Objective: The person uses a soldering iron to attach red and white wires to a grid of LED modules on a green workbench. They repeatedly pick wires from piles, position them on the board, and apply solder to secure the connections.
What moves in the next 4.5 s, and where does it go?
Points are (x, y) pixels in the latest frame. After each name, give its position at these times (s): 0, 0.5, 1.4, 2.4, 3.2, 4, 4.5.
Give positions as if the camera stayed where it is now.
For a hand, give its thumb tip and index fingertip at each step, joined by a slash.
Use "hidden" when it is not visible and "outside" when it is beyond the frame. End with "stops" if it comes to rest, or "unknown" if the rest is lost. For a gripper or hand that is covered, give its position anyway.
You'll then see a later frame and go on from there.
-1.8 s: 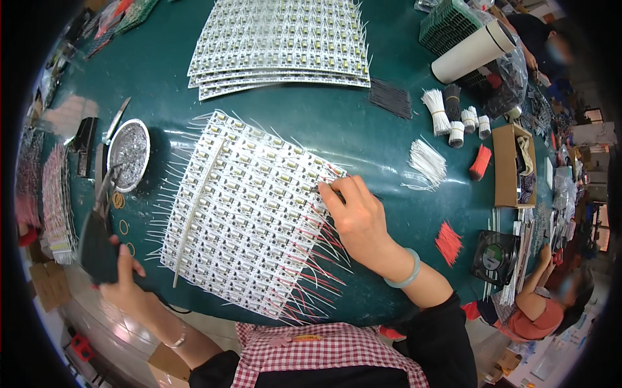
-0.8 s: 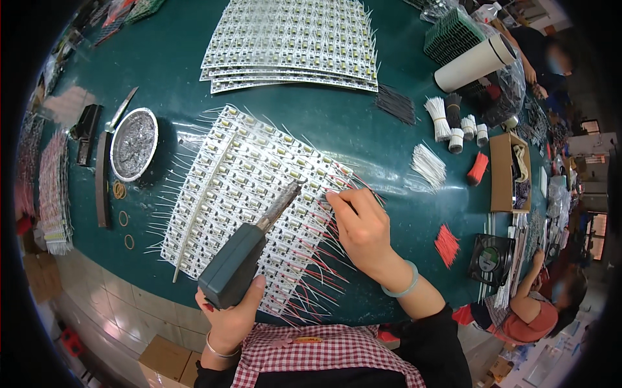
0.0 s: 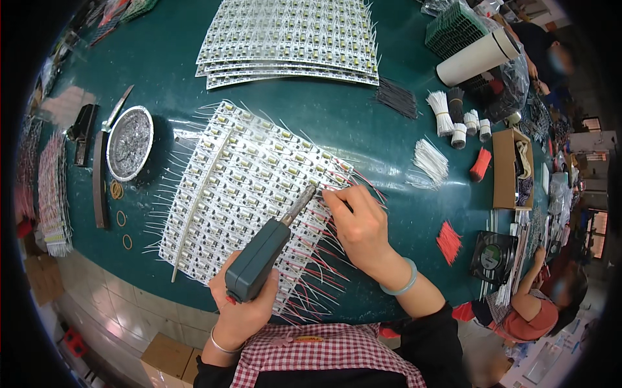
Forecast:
dark green soldering gun: (264, 248) (266, 252) (254, 260) (259, 265) (262, 262) (172, 251) (255, 263)
left hand: (274, 271)/(266, 258) (274, 271)/(267, 266) (265, 281)/(255, 268) (267, 285)/(262, 278) (268, 281)/(262, 272) (198, 272)/(177, 255) (264, 284)/(257, 269)
right hand: (335, 212)/(330, 194) (334, 213)/(330, 193) (336, 226)/(327, 208) (330, 218)/(321, 207) stops

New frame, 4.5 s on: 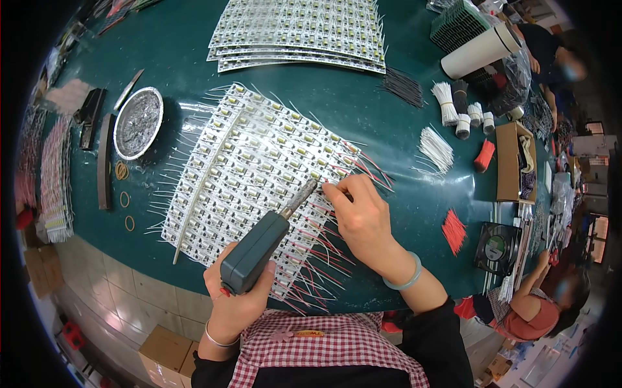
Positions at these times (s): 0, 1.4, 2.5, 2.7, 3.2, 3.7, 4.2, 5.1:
dark green soldering gun: (260, 242) (146, 220) (173, 239) (178, 246) (238, 257) (260, 256) stops
left hand: (270, 264)/(262, 249) (175, 236)/(151, 217) (201, 262)/(176, 237) (212, 270)/(188, 240) (258, 281)/(241, 259) (269, 277)/(261, 264) (269, 278)/(262, 272) (264, 276)/(251, 268)
right hand: (338, 205)/(330, 186) (362, 208)/(351, 193) (405, 204)/(407, 200) (412, 201)/(411, 191) (333, 217)/(323, 201) stops

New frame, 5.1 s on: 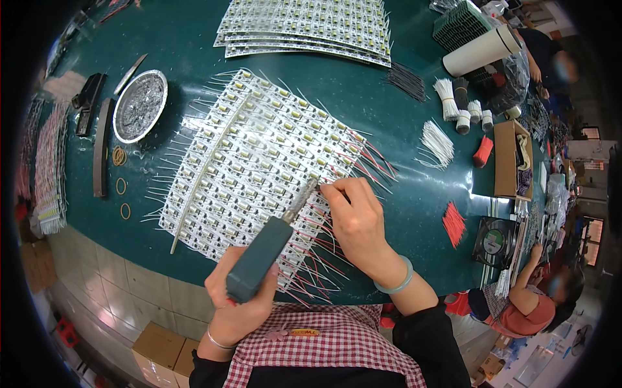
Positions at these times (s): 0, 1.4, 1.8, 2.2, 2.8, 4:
dark green soldering gun: (266, 247) (212, 254) (246, 259) (251, 258) (260, 258) (241, 267)
left hand: (268, 265)/(255, 256) (239, 272)/(219, 253) (260, 279)/(249, 264) (264, 278)/(256, 265) (266, 278)/(259, 267) (255, 287)/(246, 272)
right hand: (336, 206)/(328, 187) (336, 222)/(326, 207) (330, 218)/(323, 201) (330, 219)/(323, 201) (329, 219)/(322, 201) (329, 230)/(321, 214)

